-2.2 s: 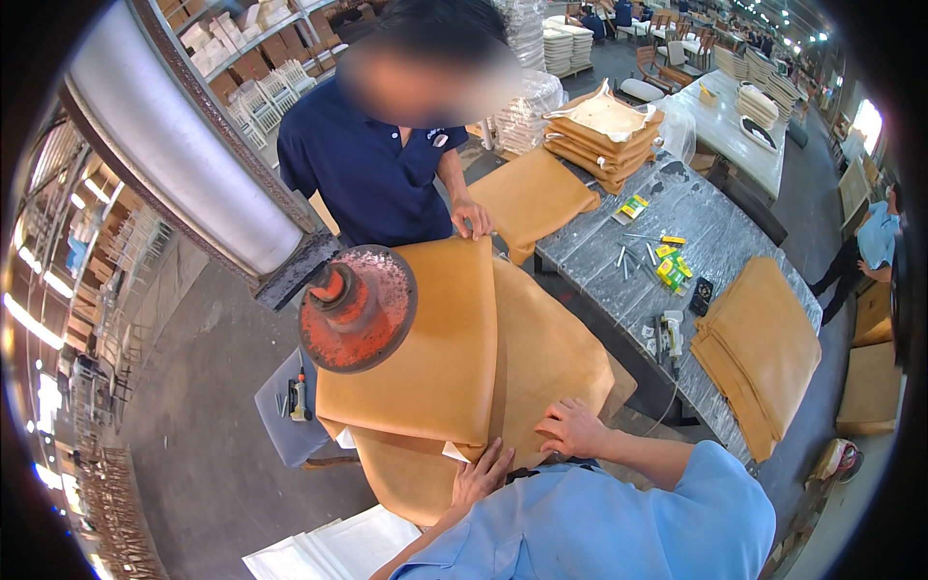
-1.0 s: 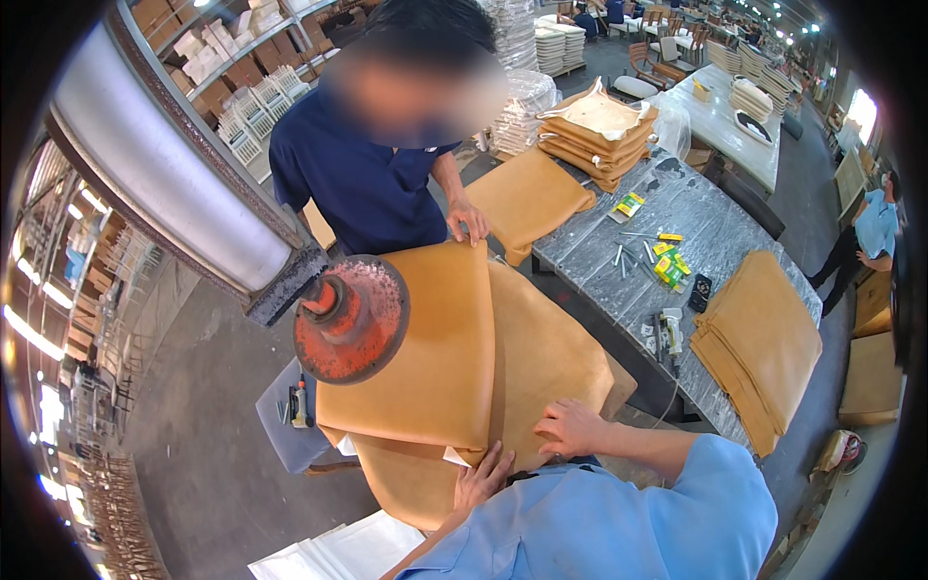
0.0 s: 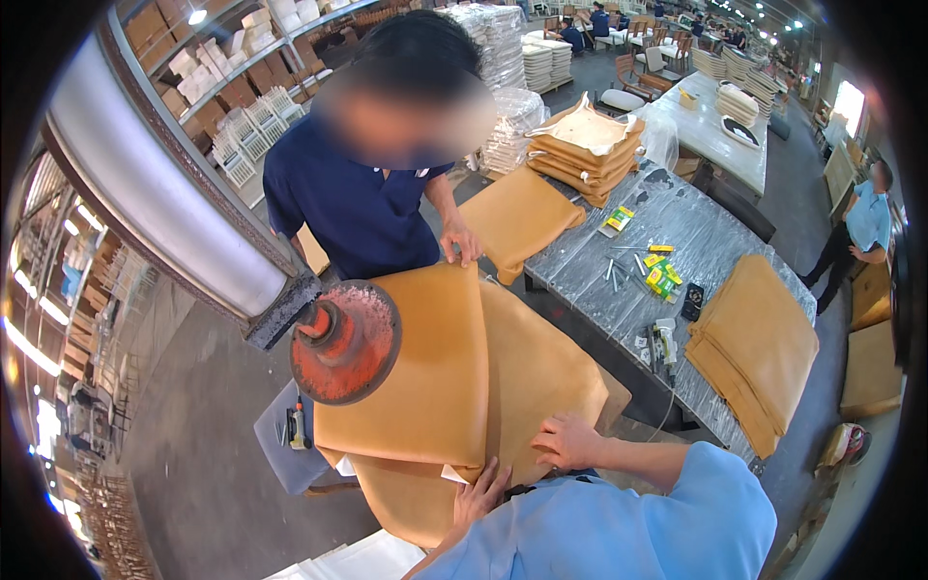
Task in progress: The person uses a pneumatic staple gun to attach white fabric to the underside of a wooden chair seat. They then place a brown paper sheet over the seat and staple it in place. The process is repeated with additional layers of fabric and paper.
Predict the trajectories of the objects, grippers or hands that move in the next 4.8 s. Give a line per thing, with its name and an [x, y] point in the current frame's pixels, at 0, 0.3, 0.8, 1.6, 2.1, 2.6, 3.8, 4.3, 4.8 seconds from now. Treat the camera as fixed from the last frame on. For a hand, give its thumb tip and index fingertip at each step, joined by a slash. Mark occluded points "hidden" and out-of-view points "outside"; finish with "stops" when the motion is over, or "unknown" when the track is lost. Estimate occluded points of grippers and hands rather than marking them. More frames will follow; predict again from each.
tan upholstery sheet: [515, 403] [515, 403] [515, 403] [515, 403] [515, 403] [515, 403] [476, 453] [452, 417] [456, 415]
left hand: [504, 492]/[511, 464] [512, 491]/[510, 464] [518, 489]/[510, 463] [505, 492]/[510, 465] [505, 491]/[509, 465] [507, 487]/[510, 461] [503, 495]/[491, 473] [452, 514]/[431, 496] [450, 518]/[430, 500]
right hand: [537, 464]/[534, 446] [537, 463]/[533, 445] [536, 461]/[533, 444] [537, 463]/[534, 446] [536, 463]/[533, 446] [538, 459]/[535, 443] [563, 348]/[565, 336] [567, 347]/[566, 329] [565, 345]/[566, 324]

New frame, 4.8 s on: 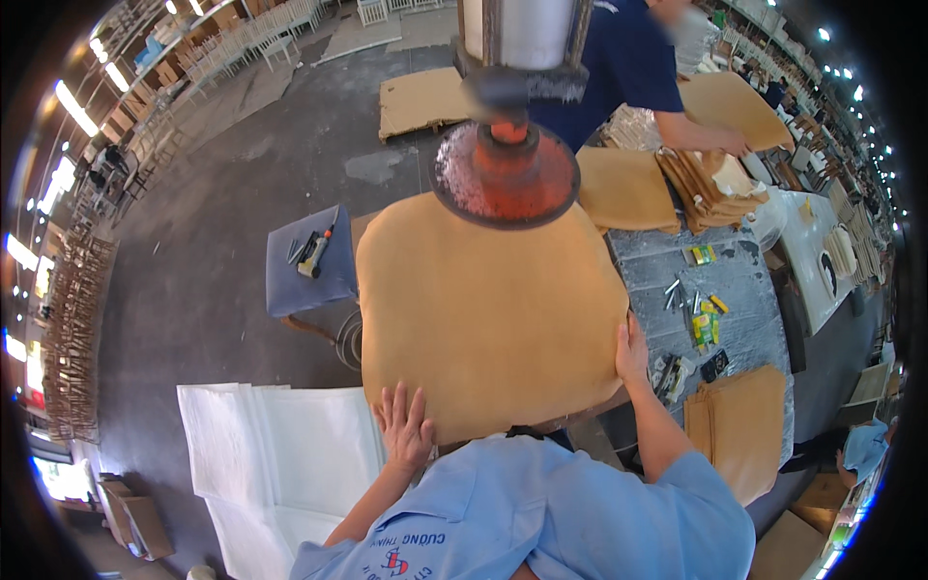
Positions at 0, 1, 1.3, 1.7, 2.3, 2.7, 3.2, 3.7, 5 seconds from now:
white padding sheet: [225, 442] [225, 442] [225, 442] [225, 442] [225, 442] [225, 442] [235, 447] [233, 444] [230, 376]
tan upholstery sheet: [493, 319] [479, 296] [473, 314] stops
left hand: [428, 414]/[418, 386] [393, 228]/[383, 224] [372, 301]/[355, 287] [393, 513]/[391, 514] [302, 497]/[274, 496] [251, 486]/[238, 474] [272, 492]/[256, 478] [254, 483]/[238, 468] [90, 492]/[82, 459]
right hand: [622, 319]/[628, 303] [551, 189]/[554, 174] [555, 246]/[555, 223] [512, 415]/[510, 405] [521, 407]/[530, 395] [525, 408]/[534, 397] [536, 409]/[544, 401] [516, 413]/[523, 400] [380, 525]/[343, 507]

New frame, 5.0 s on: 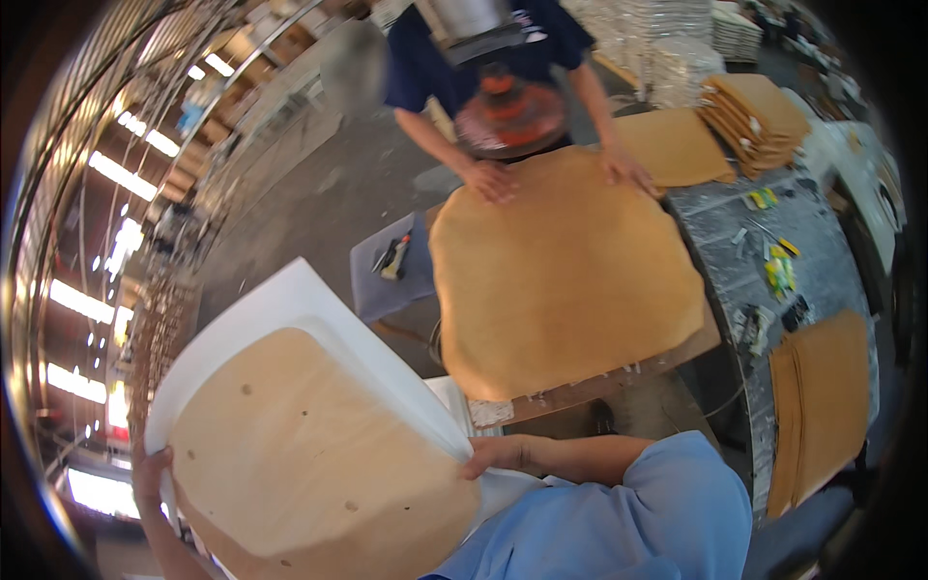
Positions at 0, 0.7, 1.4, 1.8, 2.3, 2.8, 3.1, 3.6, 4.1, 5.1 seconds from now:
white padding sheet: [319, 348] [486, 436] [554, 300] [576, 336] [582, 353] [582, 360] [587, 364] [577, 358] [579, 360] [591, 366]
plywood chair seat: [312, 457] [481, 290] [537, 194] [558, 228] [558, 257] [564, 256] [560, 259] stops
left hand: [165, 455]/[161, 429] [309, 360]/[338, 338] [366, 273]/[401, 254] [434, 304]/[450, 295] [473, 338]/[468, 320] [484, 340]/[481, 330] [483, 346]/[464, 343] [473, 346]/[465, 342] [463, 342]/[464, 346] [463, 343]/[470, 355]
right hand: [459, 473]/[425, 463] [635, 337]/[605, 322] [675, 179]/[648, 182] [675, 240]/[664, 238] [661, 275]/[660, 261] [667, 279]/[673, 269] [672, 281]/[688, 267] [656, 284]/[674, 275] [661, 279]/[676, 271] [686, 263]/[685, 271]

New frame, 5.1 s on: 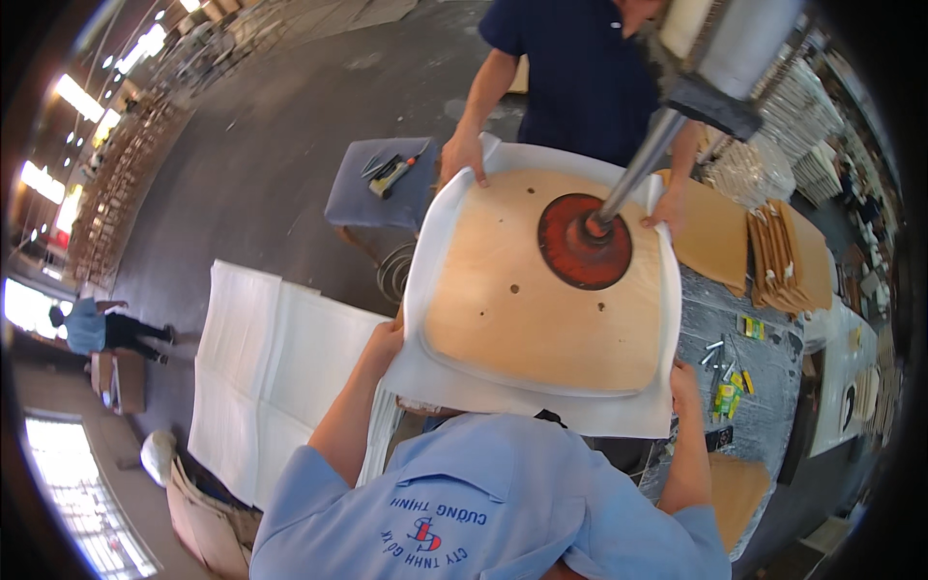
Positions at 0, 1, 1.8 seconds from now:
white padding sheet: [529, 402] [522, 390] [544, 376]
left hand: [418, 317]/[419, 328] [405, 307]/[416, 322] [497, 321]/[509, 283]
right hand: [662, 354]/[656, 357] [659, 340]/[657, 360] [583, 332]/[591, 302]

